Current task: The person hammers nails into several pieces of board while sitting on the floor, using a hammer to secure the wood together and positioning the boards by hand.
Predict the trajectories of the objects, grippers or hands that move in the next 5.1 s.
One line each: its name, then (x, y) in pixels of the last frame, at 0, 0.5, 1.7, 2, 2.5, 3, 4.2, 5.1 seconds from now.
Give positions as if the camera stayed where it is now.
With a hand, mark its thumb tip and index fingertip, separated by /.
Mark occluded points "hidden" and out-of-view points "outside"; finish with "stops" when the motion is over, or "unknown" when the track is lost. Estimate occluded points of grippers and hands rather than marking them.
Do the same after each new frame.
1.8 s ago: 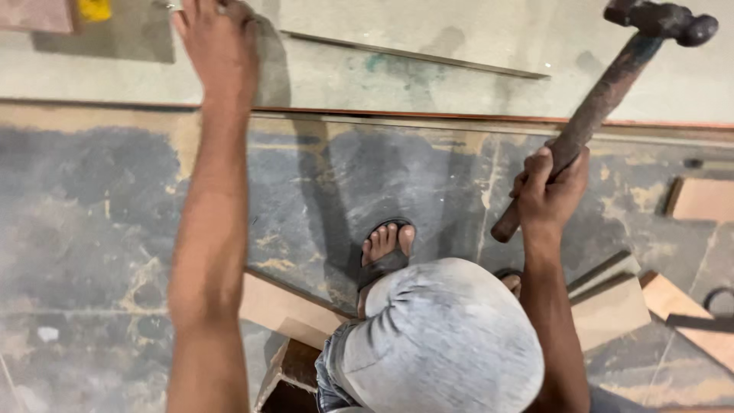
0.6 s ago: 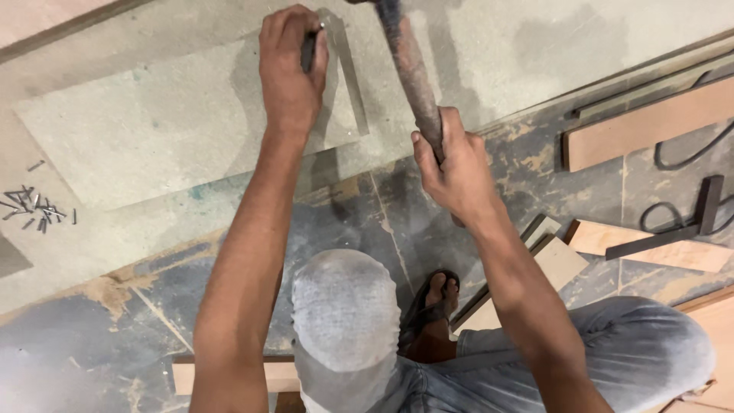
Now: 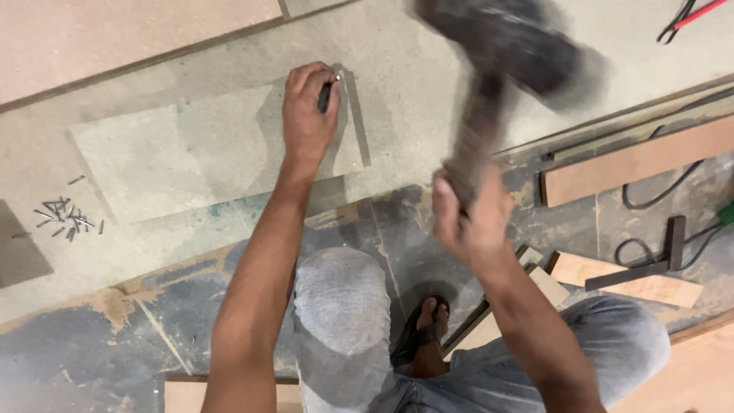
ball-peen hammer with wooden handle: (484, 115) (618, 221) (460, 149) (524, 209) (383, 123) (401, 102) (445, 83) (445, 83)
grey-green rectangular board: (218, 147) (218, 147) (218, 147) (218, 147) (218, 147) (218, 145) (229, 135) (251, 128)
left hand: (335, 87)/(331, 77) (309, 102)/(310, 57) (303, 98)/(307, 56) (306, 100)/(310, 62) (300, 95)/(307, 58) (312, 97)/(324, 66) (331, 89)/(329, 79) unknown
right hand: (448, 170)/(449, 161) (481, 206)/(484, 189) (415, 179)/(421, 174) (432, 186)/(426, 189) (398, 170)/(410, 155) (398, 144)/(410, 130) (355, 83)/(356, 75) (375, 68)/(378, 55)

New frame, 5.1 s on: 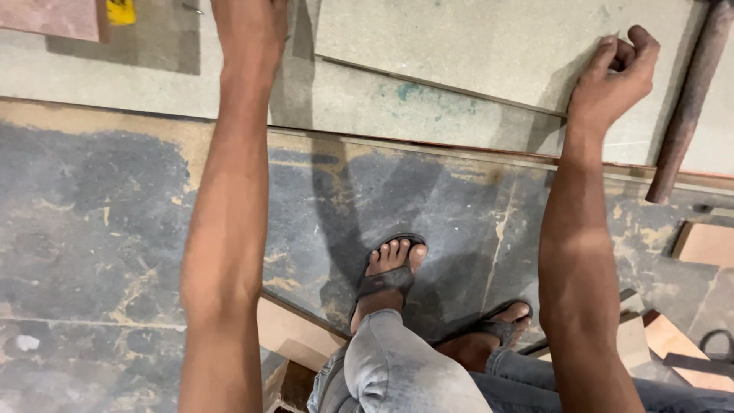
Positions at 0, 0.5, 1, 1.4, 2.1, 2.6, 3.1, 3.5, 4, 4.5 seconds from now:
ball-peen hammer with wooden handle: (695, 83) (699, 79) (696, 69) outside (569, 40) (560, 44) outside (514, 9) (473, 27) (467, 39)
grey-green rectangular board: (459, 34) (455, 36) (450, 37) (450, 27) (471, 8) (467, 18) outside (460, 58) (448, 48) (440, 42)
small steel nail: hidden hidden hidden outside (409, 30) (415, 25) (406, 12) (397, 2) outside outside
right hand: (614, 42)/(631, 28) (662, 125)/(694, 127) (671, 100)/(639, 115) (539, 52)/(531, 70) (533, 87)/(526, 105) (524, 83)/(519, 101) (520, 51)/(517, 76) (506, 94)/(519, 89) (492, 113)/(512, 97) (483, 114)/(499, 100)

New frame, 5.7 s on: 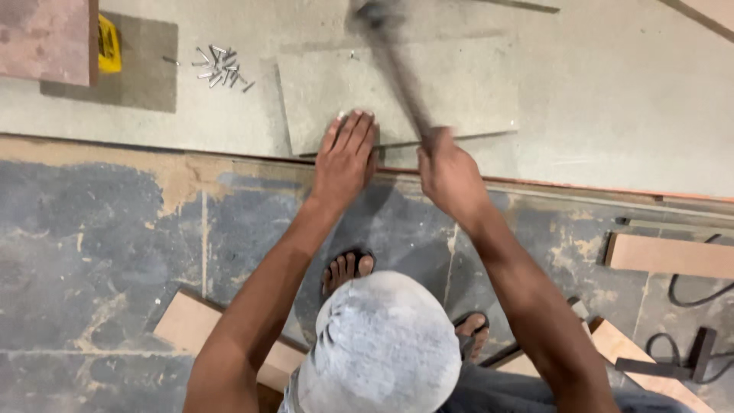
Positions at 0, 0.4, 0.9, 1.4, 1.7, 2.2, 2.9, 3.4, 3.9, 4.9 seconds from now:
ball-peen hammer with wooden handle: (404, 92) (393, 104) (398, 99) (556, 134) (436, 104) (536, 124) (457, 103) (483, 115) (494, 119) (562, 177)
grey-green rectangular board: (399, 94) (399, 94) (399, 94) (399, 94) (399, 94) (399, 94) (405, 88) (387, 93) (408, 94) (436, 70)
small steel nail: hidden hidden hidden hidden hidden hidden hidden hidden (263, 90) (430, 119)
left hand: (372, 148)/(374, 120) (365, 148)/(371, 120) (364, 150)/(375, 122) (362, 148)/(374, 120) (364, 149)/(373, 121) (358, 142)/(369, 116) (341, 112)/(369, 95) (229, 69)/(228, 66) (237, 60)/(240, 56) (423, 122)/(423, 118)
right hand: (429, 148)/(440, 135) (413, 150)/(427, 139) (414, 158)/(426, 145) (421, 161)/(438, 150) (424, 155)/(442, 142) (430, 164)/(441, 161) (440, 136)/(451, 137) (459, 149)/(464, 153) (457, 146)/(493, 148) (528, 197)/(532, 198)

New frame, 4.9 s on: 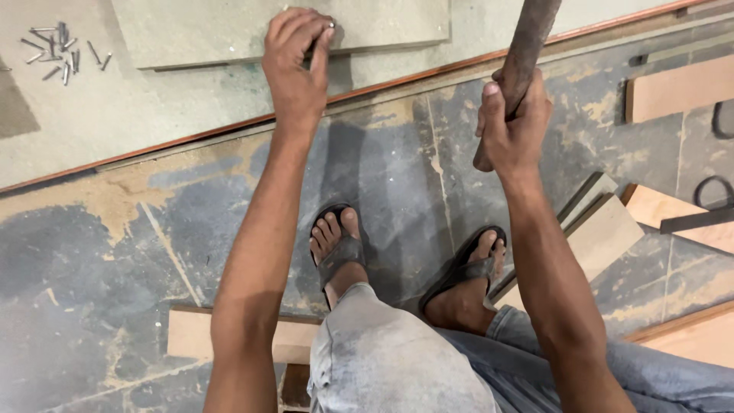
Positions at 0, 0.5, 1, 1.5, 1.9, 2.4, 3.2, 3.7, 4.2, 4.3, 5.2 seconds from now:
ball-peen hammer with wooden handle: (530, 40) (497, 49) (392, 74) (400, 65) (407, 69) (479, 60) (586, 105) (426, 50) (448, 3) (463, 2) (478, 21)
grey-green rectangular board: (287, 18) (287, 18) (287, 18) (287, 18) (287, 18) (287, 18) (287, 18) (297, 13) outside stops
small steel nail: (331, 25) (330, 22) (325, 26) (340, 30) (352, 33) stops
small steel nail: hidden hidden hidden hidden hidden hidden hidden hidden hidden (81, 46) (325, 26)
left hand: (328, 32)/(327, 27) (332, 34)/(329, 29) (334, 37)/(328, 29) (291, 67)/(302, 26) (289, 73)/(303, 25) (290, 74)/(307, 23) (289, 71)/(302, 21) (292, 77)/(292, 31) (86, 62)/(72, 61) (83, 59)/(67, 58) (316, 37)/(311, 25)
right hand: (492, 84)/(498, 83) (473, 98)/(479, 97) (425, 130)/(439, 114) (431, 118)/(443, 107) (435, 122)/(445, 114) (453, 150)/(463, 134) (447, 156)/(458, 137) (420, 114)/(430, 108) (423, 82)/(429, 80) (436, 80)/(440, 75) (449, 69)/(453, 68)

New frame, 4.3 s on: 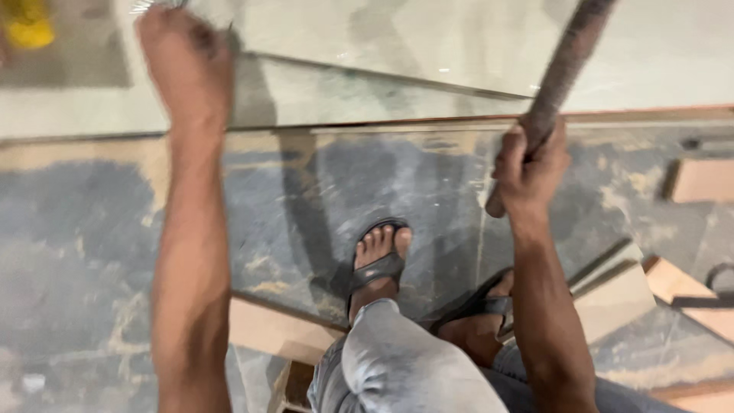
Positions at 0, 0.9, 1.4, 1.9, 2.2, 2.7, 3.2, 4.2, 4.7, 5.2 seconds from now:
ball-peen hammer with wooden handle: (564, 69) (568, 87) (598, 64) (578, 50) (536, 39) (579, 31) (720, 46) (512, 52) (582, 56) (614, 78)
small steel nail: (229, 28) (435, 57) outside outside outside outside outside stops
left hand: (218, 37)/(208, 34) (417, 66)/(416, 54) outside outside outside outside (412, 36)/outside (408, 53)/(430, 15) stops
right hand: (521, 127)/(524, 124) (532, 120)/(534, 120) (557, 118)/(558, 121) (557, 113)/(570, 107) (530, 110)/(547, 100) (544, 107)/(563, 96) (594, 112)/(596, 107) (512, 110)/(528, 107) (537, 128)/(549, 124) (542, 134)/(554, 129)

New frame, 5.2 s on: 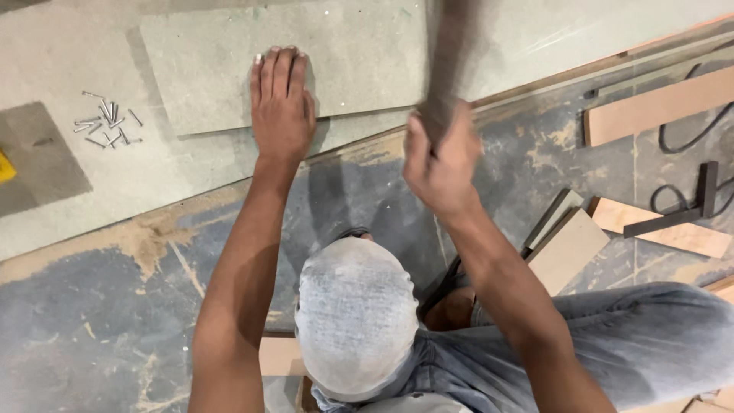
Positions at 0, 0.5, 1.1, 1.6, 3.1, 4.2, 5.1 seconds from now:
ball-peen hammer with wooden handle: (448, 57) (512, 72) (517, 68) (492, 72) (436, 112) (367, 48) (445, 59)
grey-green rectangular board: (289, 62) (289, 62) (289, 62) (289, 62) (279, 86) (267, 64) (275, 64)
left hand: (300, 89)/(300, 53) (300, 90)/(302, 55) (338, 93)/(333, 61) (353, 95)/(341, 51) (217, 132)/(188, 106) (231, 118)/(204, 88) (325, 101)/(306, 77)
right hand: (416, 119)/(425, 112) (410, 121)/(418, 115) (486, 95)/(498, 76) (469, 92)/(479, 93) (370, 178)/(376, 167) (353, 60)/(366, 53) (443, 60)/(456, 59)

